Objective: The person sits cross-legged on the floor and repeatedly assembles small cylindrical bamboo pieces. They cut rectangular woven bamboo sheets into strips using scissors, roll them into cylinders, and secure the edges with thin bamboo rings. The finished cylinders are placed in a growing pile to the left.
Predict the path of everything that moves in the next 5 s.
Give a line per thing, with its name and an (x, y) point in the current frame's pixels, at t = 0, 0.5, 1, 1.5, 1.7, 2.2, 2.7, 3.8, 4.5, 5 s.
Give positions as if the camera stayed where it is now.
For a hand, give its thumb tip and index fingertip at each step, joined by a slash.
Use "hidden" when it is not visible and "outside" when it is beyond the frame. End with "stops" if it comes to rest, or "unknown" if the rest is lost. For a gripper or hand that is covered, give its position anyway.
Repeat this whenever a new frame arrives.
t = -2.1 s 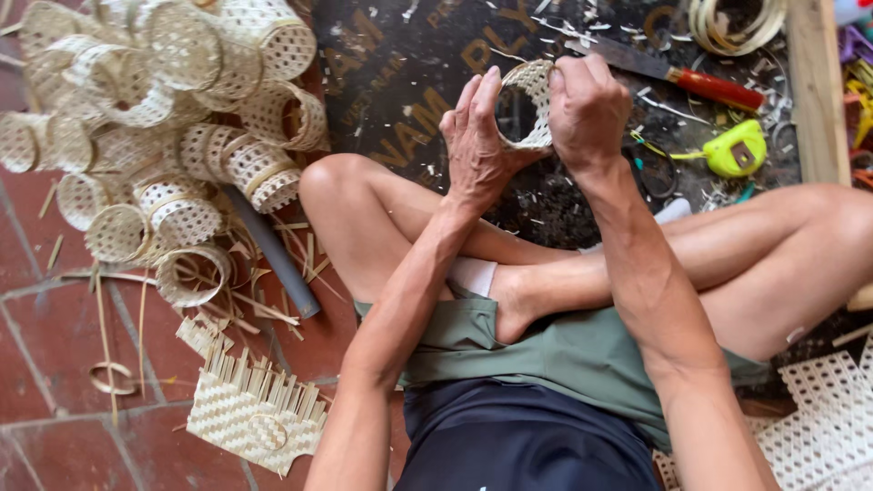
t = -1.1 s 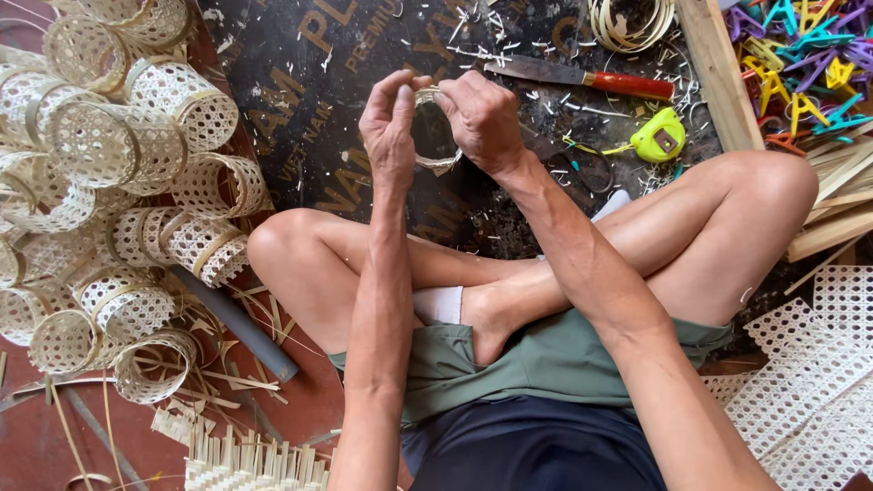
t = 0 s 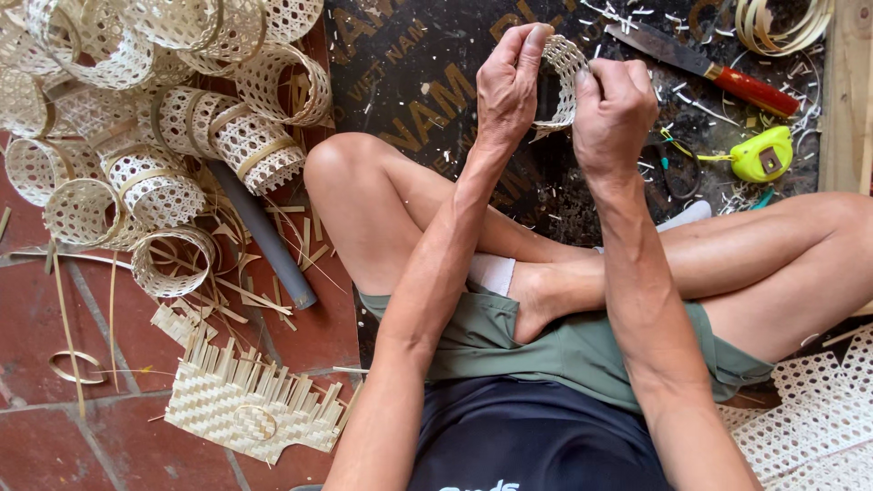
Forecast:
woven bamboo cylinder: (551, 85) (549, 86) (530, 99) (524, 103) (521, 104) (534, 92) (528, 81) (534, 76) (534, 76) (527, 71)
thin bamboo ring: hidden hidden hidden hidden hidden hidden hidden (800, 3) (573, 123) (527, 79)
left hand: (538, 33)/(544, 26) (528, 39)/(542, 35) (510, 49)/(532, 45) (504, 46)/(529, 48) (503, 53)/(526, 49) (461, 64)/(462, 36) (527, 98)/(526, 93) (465, 128)/(449, 83) (526, 104)/(531, 85) (484, 70)/(485, 47)
right hand: (584, 73)/(588, 68) (584, 50)/(582, 56) (560, 61)/(566, 73) (551, 60)/(554, 64) (551, 53)/(551, 62) (609, 69)/(603, 60) (610, 113)/(590, 115) (798, 20)/(792, 14) (628, 105)/(616, 89) (562, 58)/(563, 46)

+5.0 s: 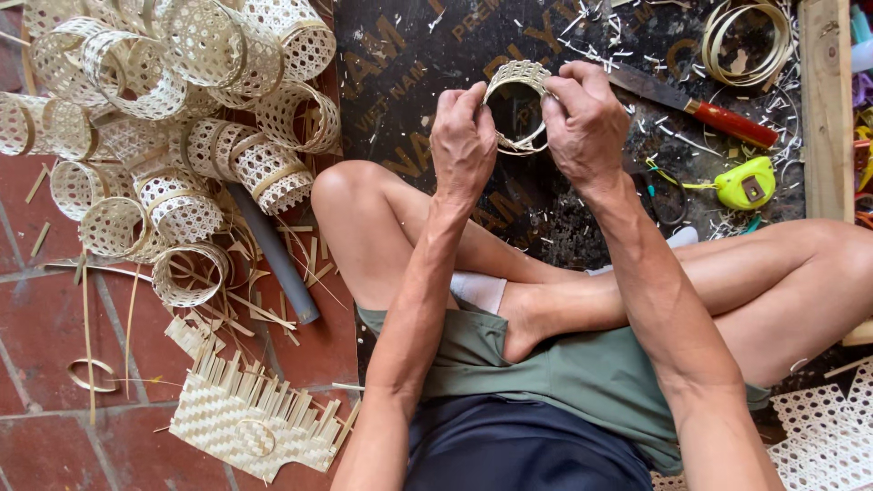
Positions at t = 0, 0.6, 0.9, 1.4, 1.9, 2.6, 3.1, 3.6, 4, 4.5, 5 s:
left hand: (479, 105)/(481, 85) (489, 93)/(486, 85) (486, 92)/(490, 79) (489, 83)/(496, 77) (506, 83)/(506, 61) (502, 73)/(514, 64) (498, 67)/(522, 71) (497, 70)/(520, 60) (474, 59)/(503, 51) (482, 72)/(492, 53) (511, 137)/(521, 123)
right hand: (549, 96)/(550, 85) (552, 78)/(552, 75) (546, 78)/(552, 77) (556, 65)/(551, 74) (537, 65)/(541, 78) (535, 56)/(545, 63) (529, 66)/(545, 73) (540, 58)/(544, 73) (584, 62)/(567, 68) (559, 85)/(557, 84) (536, 109)/(549, 89)

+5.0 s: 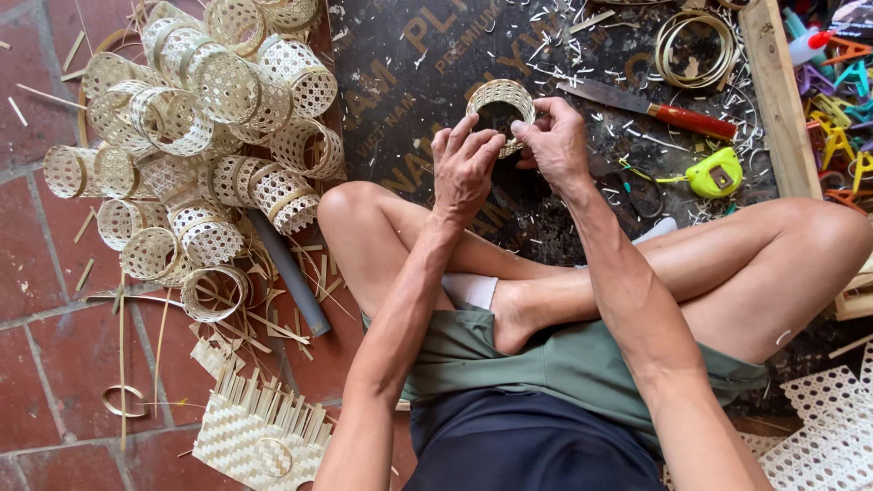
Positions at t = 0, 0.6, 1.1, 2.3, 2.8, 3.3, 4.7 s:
woven bamboo cylinder: (499, 115) (497, 111) (412, 53) hidden (312, 8) stops
thin bamboo ring: (499, 115) (497, 111) (413, 53) hidden hidden hidden hidden
woven bamboo strip: hidden hidden hidden (777, 489) (621, 223) (435, 130) (454, 72)
dark metal scissors: (617, 183) (617, 183) (617, 183) (617, 183) (617, 183) (617, 183) (582, 162)
left hand: (494, 148)/(501, 135) (506, 145)/(506, 137) (411, 54)/(410, 49) (432, 142)/(434, 114) (626, 228)/(634, 202) (499, 139)/(512, 128) (537, 82)/(544, 84)
right hand: (515, 123)/(525, 106) (564, 117)/(562, 117) (549, 129)/(547, 123) outside (656, 240)/(669, 233) (569, 211)/(561, 209) (559, 189)/(549, 161)

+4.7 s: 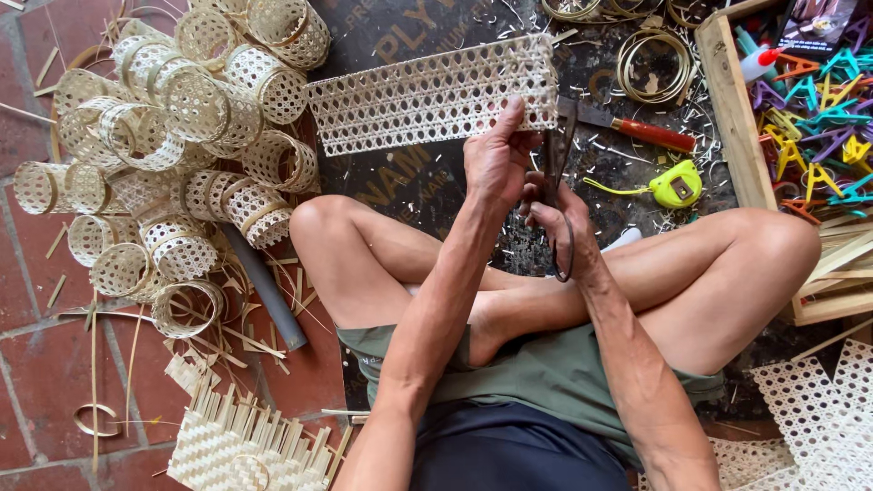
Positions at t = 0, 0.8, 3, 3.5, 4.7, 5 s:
woven bamboo strip: (432, 94) (439, 122) (414, 244) (427, 257) (401, 254) (398, 250)
dark metal scissors: (557, 180) (560, 182) (548, 190) (555, 197) (541, 198) (542, 211)
left hand: (513, 104)/(519, 106) (518, 134)/(530, 141) (394, 277)/(403, 266) (378, 335)/(383, 309) (386, 311)/(387, 282) (449, 203)/(450, 173)
right hand: (536, 206)/(526, 179) (541, 203)/(531, 186) (556, 211)/(573, 171) (556, 215)/(562, 196) (556, 220)/(565, 179) (556, 233)/(554, 215)

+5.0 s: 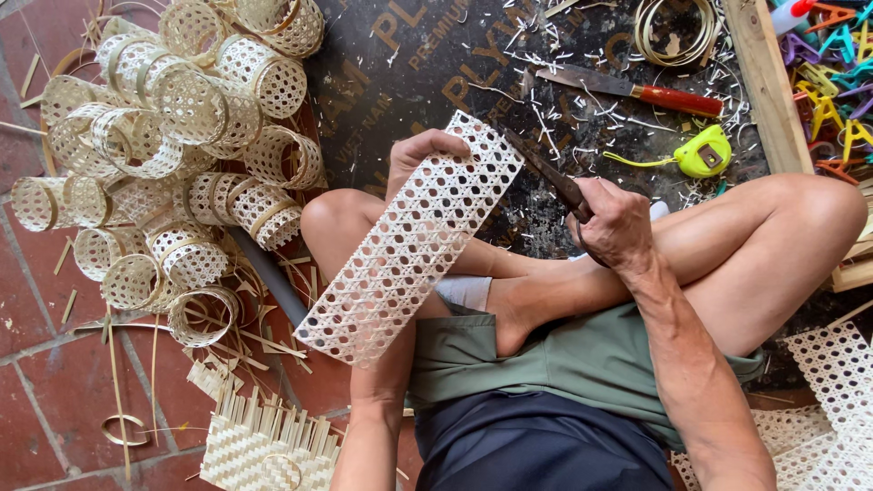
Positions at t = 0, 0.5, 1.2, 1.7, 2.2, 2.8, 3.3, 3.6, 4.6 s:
woven bamboo strip: (411, 239) (386, 187) (448, 95) (433, 89) (505, 131) (488, 127) (485, 124) (480, 137) (449, 148)
dark metal scissors: (565, 188) (575, 148) stops
left hand: (461, 186)/(460, 154) (468, 145)/(473, 126) (523, 163)/(512, 178) (509, 153)/(510, 163) (578, 150)/(595, 151) (484, 197)/(484, 187) (478, 164)/(479, 178) (469, 163)/(470, 176) (430, 178)/(433, 169)
right hand: (575, 210)/(572, 191) (582, 182)/(600, 159) (620, 123)/(620, 109) (661, 126)/(656, 114) (623, 175)/(622, 123) (525, 195)/(514, 182) (500, 88)/(495, 39) (498, 99)/(501, 101) (478, 174)/(464, 162)

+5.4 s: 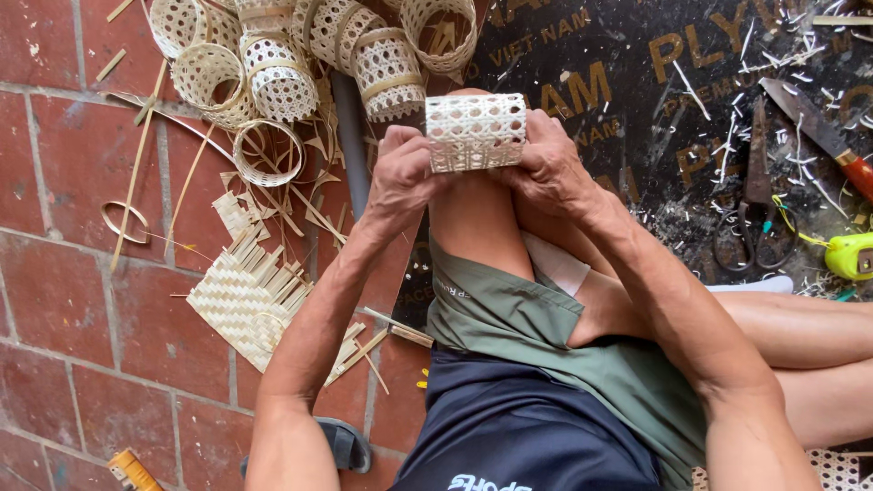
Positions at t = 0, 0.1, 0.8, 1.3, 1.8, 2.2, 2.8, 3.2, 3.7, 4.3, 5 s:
woven bamboo strip: (475, 132) (472, 128) (646, 161) (666, 156) (665, 167) (659, 156) (663, 155) (662, 157) (663, 148) (679, 147) (676, 150)
thin bamboo ring: hidden hidden hidden hidden hidden outside outside outside outside (717, 144) (691, 139)
left hand: (459, 176)/(456, 155) (455, 173)/(454, 153) (624, 151)/(619, 152) (645, 212)/(690, 97) (633, 215)/(687, 115) (643, 201)/(682, 95) (644, 200)/(683, 97) (643, 200)/(685, 97) (647, 195)/(676, 88) (662, 193)/(687, 93) (673, 195)/(694, 107)
right hand: (490, 174)/(481, 154) (486, 171)/(478, 150) (668, 174)/(663, 176) (655, 177)/(650, 172) (656, 169)/(656, 161) (872, 153)/(868, 160) outside (864, 174)/(869, 182) outside (747, 154)/(747, 130) (727, 146)/(730, 125)

